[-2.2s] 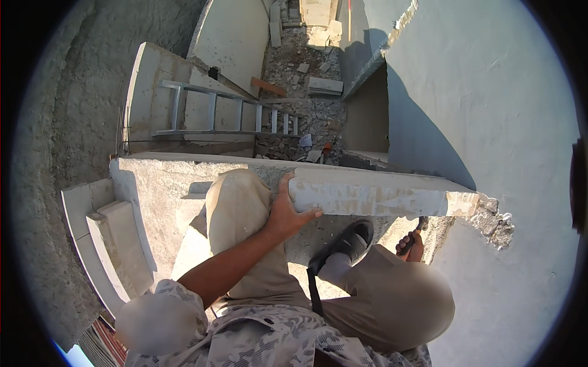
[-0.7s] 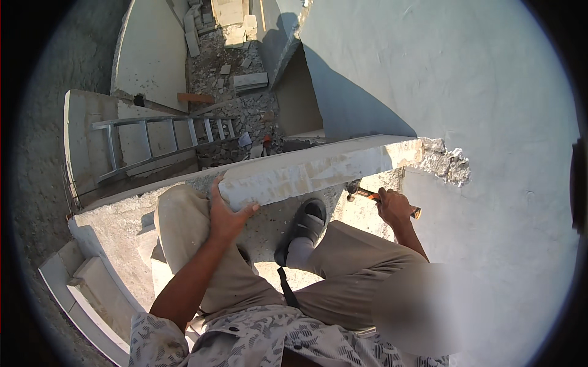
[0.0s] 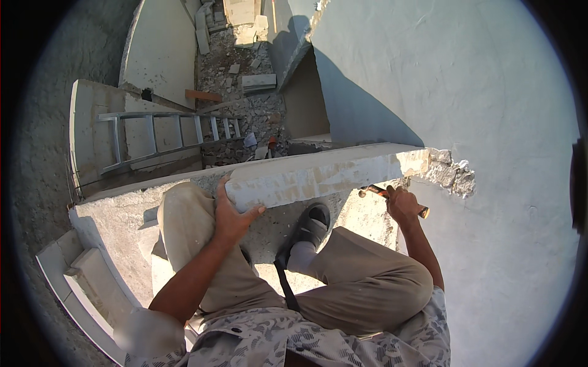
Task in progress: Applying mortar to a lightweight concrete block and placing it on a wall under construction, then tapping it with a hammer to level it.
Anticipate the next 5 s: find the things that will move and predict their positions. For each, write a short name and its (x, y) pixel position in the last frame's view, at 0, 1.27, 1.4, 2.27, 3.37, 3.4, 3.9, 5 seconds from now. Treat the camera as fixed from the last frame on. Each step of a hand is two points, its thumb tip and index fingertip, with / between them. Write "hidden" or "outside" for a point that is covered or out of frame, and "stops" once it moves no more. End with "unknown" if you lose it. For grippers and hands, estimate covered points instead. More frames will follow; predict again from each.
hammer with orange and black handle: (388, 195) (384, 183) (380, 184) (196, 169) (391, 156) (402, 160) (412, 182) (407, 193)
left hand: (261, 208)/(229, 175) (266, 198)/(231, 168) (265, 198)/(231, 168) (295, 179)/(290, 179) (261, 186)/(210, 178) (262, 186)/(214, 173) (259, 189)/(228, 165) (264, 197)/(231, 178)
right hand: (387, 198)/(389, 190) (383, 199)/(390, 199) (382, 199)/(390, 198) (211, 163)/(213, 154) (390, 178)/(397, 174) (396, 181)/(401, 176) (405, 192)/(411, 186) (400, 205)/(405, 205)

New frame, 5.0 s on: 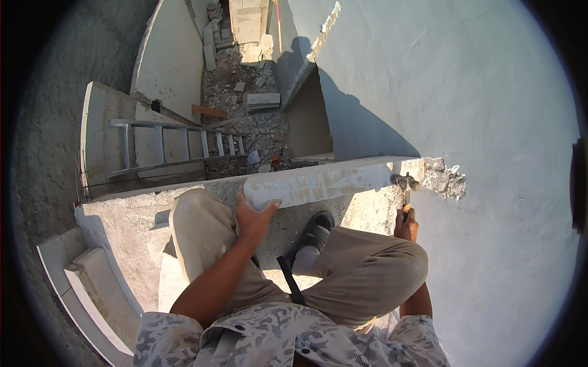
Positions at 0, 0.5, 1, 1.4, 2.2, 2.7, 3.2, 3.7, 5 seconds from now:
hammer with orange and black handle: (406, 200) (405, 204) (404, 206) (396, 198) (399, 183) (398, 187) (401, 186) (413, 192) (412, 202)
right hand: (400, 211)/(405, 211) (398, 213)/(402, 214) (397, 215)/(402, 214) (393, 211)/(398, 210) (397, 196)/(400, 196) (393, 198)/(396, 200) (396, 198)/(400, 200) (407, 200)/(410, 204) (408, 216)/(411, 221)

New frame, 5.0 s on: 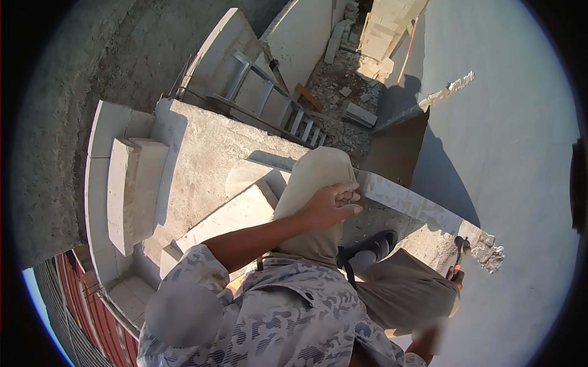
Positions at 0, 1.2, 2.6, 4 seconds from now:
hammer with orange and black handle: (458, 259) hidden (409, 290) (401, 291)
large lightweight concrete block: (231, 218) (231, 218) (212, 243) (203, 258)
left hand: (355, 206)/(349, 186) (235, 234)/(227, 239) (255, 237)/(248, 226) (224, 235)/(226, 215)
right hand: (451, 268)/(450, 274) (392, 298)/(392, 302) (410, 294)/(409, 296) (399, 291)/(400, 293)

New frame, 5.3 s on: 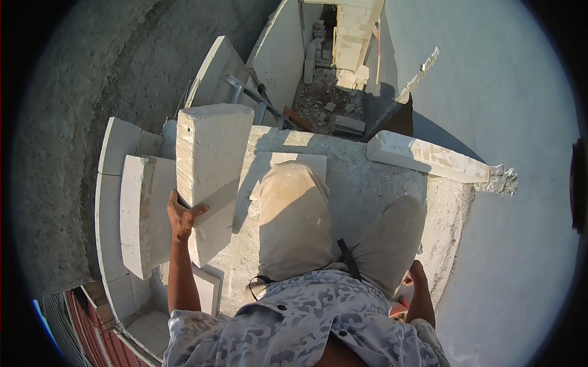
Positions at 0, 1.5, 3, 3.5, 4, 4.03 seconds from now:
large lightweight concrete block: (213, 174) (482, 203) (457, 208) (456, 207) (450, 236) (449, 237)
short lightweight concrete block offcut: (294, 161) (294, 161) (297, 177) (297, 204) (313, 211) (314, 210)
left hand: (206, 209)/(189, 192) (428, 214)/(431, 179) (302, 178)/(298, 149) (291, 198)/(295, 181) (314, 201)/(328, 181) (314, 202)/(328, 182)
right hand: (402, 268)/(404, 268) (537, 218)/(540, 207) (494, 242)/(526, 201) (490, 234)/(522, 200) (456, 266)/(509, 245) (455, 267)/(508, 246)

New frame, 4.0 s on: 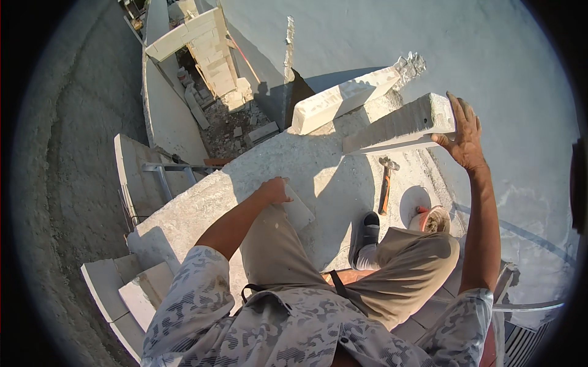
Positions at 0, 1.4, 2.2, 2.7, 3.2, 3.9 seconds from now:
large lightweight concrete block: (404, 127) (407, 129) (349, 141) (353, 144) (357, 143) (363, 138)
trowel with wooden handle: (434, 223) (434, 223) (489, 241) (493, 233) (486, 232) (476, 234)
left hand: (290, 201)/(286, 178) (397, 119)/(402, 79) (308, 176)/(294, 140) (314, 175)/(299, 138) (325, 161)/(309, 125) (338, 149)/(321, 114)
right hand: (428, 139)/(449, 93) (394, 264)/(390, 267) (442, 247)/(442, 246) (446, 239)/(445, 240) (437, 240)/(437, 240) (429, 241)/(429, 241)

